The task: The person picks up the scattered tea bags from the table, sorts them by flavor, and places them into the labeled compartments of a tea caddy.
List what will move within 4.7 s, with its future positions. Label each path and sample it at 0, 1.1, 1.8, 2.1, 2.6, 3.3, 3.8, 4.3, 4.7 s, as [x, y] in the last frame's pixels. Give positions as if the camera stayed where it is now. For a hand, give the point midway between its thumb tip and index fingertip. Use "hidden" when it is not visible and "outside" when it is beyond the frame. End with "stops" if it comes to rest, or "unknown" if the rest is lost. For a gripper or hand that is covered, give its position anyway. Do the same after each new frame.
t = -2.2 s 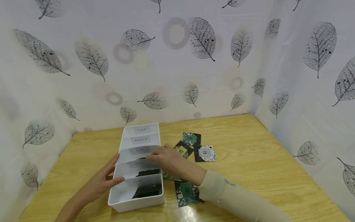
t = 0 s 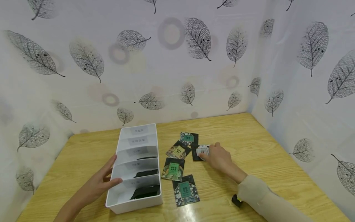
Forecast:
white and black tea bag: [202, 152] [199, 154] [197, 151] [202, 151] [205, 148] [200, 148] [178, 145] [149, 143] [139, 150]
right hand: [205, 154] [205, 154] [204, 149] [208, 146] [211, 141] [207, 139] [185, 136] [158, 137] [147, 147]

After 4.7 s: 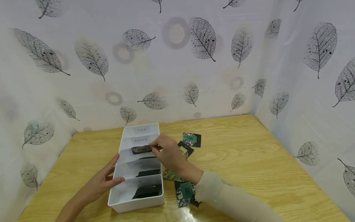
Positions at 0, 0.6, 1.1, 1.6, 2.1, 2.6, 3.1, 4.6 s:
white and black tea bag: [142, 149] [141, 158] [142, 158] [145, 157] stops
right hand: [150, 147] [150, 157] [150, 157] [156, 146] [179, 129] [186, 132] [186, 137] [201, 135]

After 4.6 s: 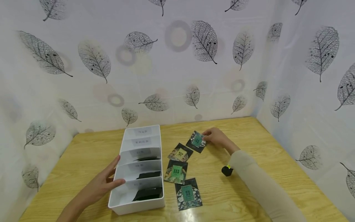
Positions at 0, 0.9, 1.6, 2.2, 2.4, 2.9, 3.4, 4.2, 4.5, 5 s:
teal and black tea bag: [197, 141] [205, 142] [189, 137] [174, 136] [166, 134] [145, 132] [144, 146] hidden hidden hidden
right hand: [202, 137] [210, 135] [195, 130] [181, 129] [174, 126] [151, 129] [149, 144] [154, 141] [165, 135] [176, 150]

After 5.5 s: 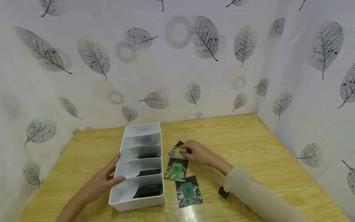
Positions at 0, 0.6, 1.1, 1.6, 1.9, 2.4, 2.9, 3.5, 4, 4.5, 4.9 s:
yellow and black tea bag: [179, 151] [179, 151] [183, 149] [181, 151] [184, 150] [188, 151] [188, 147] [179, 133] [171, 130] [155, 115] [146, 127]
right hand: [180, 152] [181, 152] [188, 153] [181, 147] [182, 148] [187, 144] [190, 138] [185, 125] [179, 122] [163, 112] [152, 127]

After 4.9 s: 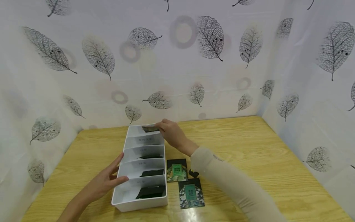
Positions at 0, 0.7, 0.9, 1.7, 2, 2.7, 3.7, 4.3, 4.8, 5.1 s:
teal and black tea bag: [191, 193] [191, 193] [191, 193] [191, 193] [191, 193] [192, 193] [194, 200] [193, 207] [204, 204] [208, 202]
right hand: [156, 127] [159, 134] [159, 134] [166, 134] [174, 146] [188, 183] [198, 204] [190, 206] [197, 200] [201, 192]

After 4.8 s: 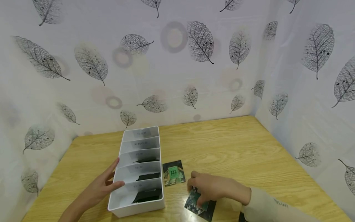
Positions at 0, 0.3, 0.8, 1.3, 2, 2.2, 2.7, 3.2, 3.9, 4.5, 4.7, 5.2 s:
teal and black tea bag: [201, 204] [204, 203] [198, 181] [195, 171] [187, 160] [183, 158] [161, 139] [142, 135] [142, 149] stops
right hand: [193, 201] [197, 192] [199, 170] [199, 162] [192, 152] [188, 150] [168, 132] [148, 131] [148, 147] [150, 145] [154, 145] [168, 158]

